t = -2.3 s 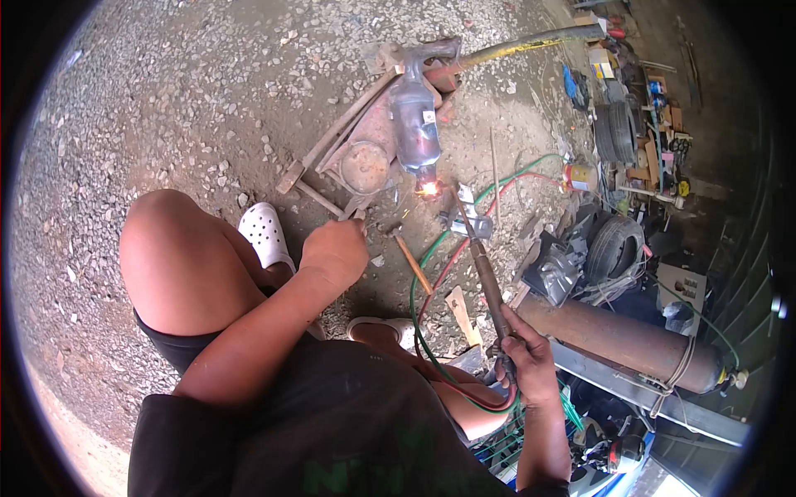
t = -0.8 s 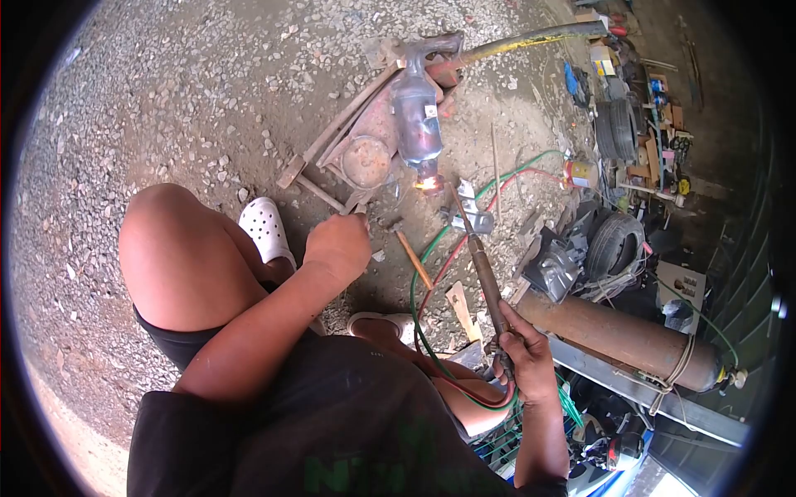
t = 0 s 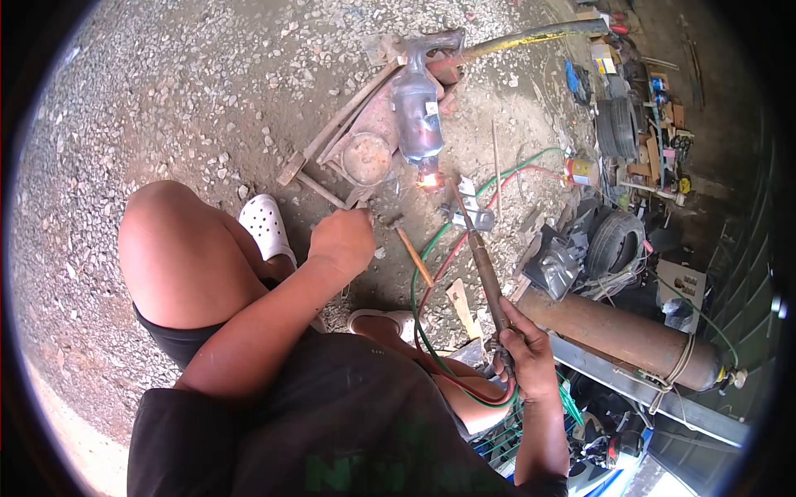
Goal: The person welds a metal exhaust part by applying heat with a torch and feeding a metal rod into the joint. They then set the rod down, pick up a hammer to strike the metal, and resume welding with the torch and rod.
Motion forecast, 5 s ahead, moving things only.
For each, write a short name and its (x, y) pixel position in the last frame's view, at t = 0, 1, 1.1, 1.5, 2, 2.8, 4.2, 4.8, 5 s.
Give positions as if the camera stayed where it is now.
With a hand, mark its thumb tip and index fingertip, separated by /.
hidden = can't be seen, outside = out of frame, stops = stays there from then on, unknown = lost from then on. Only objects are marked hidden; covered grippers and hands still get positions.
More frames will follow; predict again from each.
gas welding torch: (485, 267) (487, 268) (487, 268) (487, 268) (486, 268) (489, 268) (507, 238) stops
right hand: (502, 333)/(503, 303) (502, 333)/(503, 304) (502, 333)/(503, 302) (504, 331)/(504, 302) (503, 330)/(503, 301) (505, 332)/(505, 302) (544, 295)/(535, 267) stops

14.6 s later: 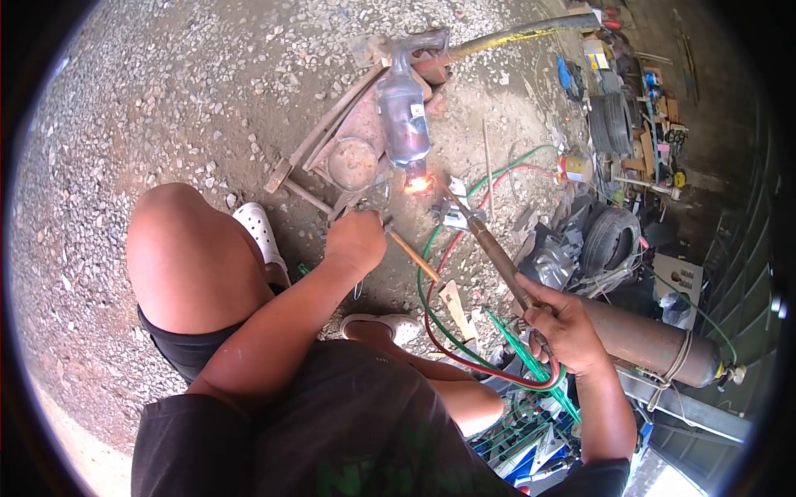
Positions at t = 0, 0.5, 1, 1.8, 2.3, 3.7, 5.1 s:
thin metal filler rod: (356, 201) (358, 200) (359, 201) (361, 202) (362, 201) (378, 225) (373, 223)
left hand: (375, 225)/(371, 229) (378, 223)/(373, 227) (382, 224)/(374, 228) (382, 223)/(376, 229) (383, 223)/(377, 228) (378, 247)/(375, 248) (371, 243)/(369, 249)

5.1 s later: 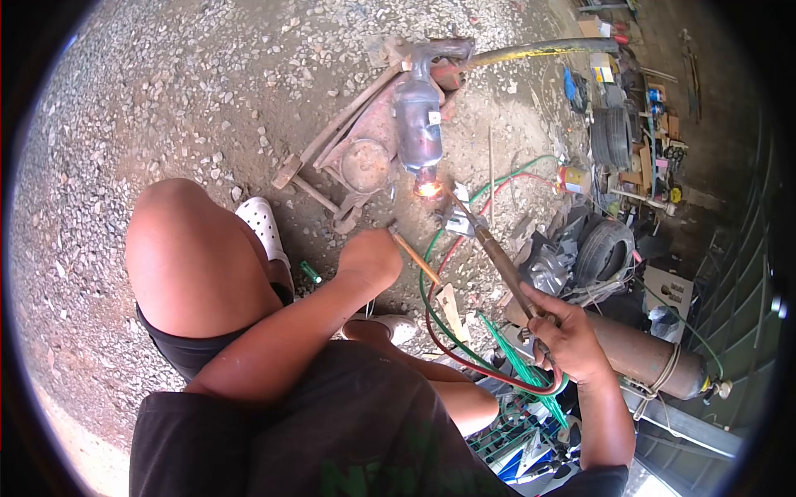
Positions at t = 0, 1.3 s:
thin metal filler rod: (387, 227) (408, 289)
left hand: (384, 247)/(381, 253) (403, 246)/(409, 257)
right hand: (532, 324)/(524, 290) (519, 339)/(515, 306)

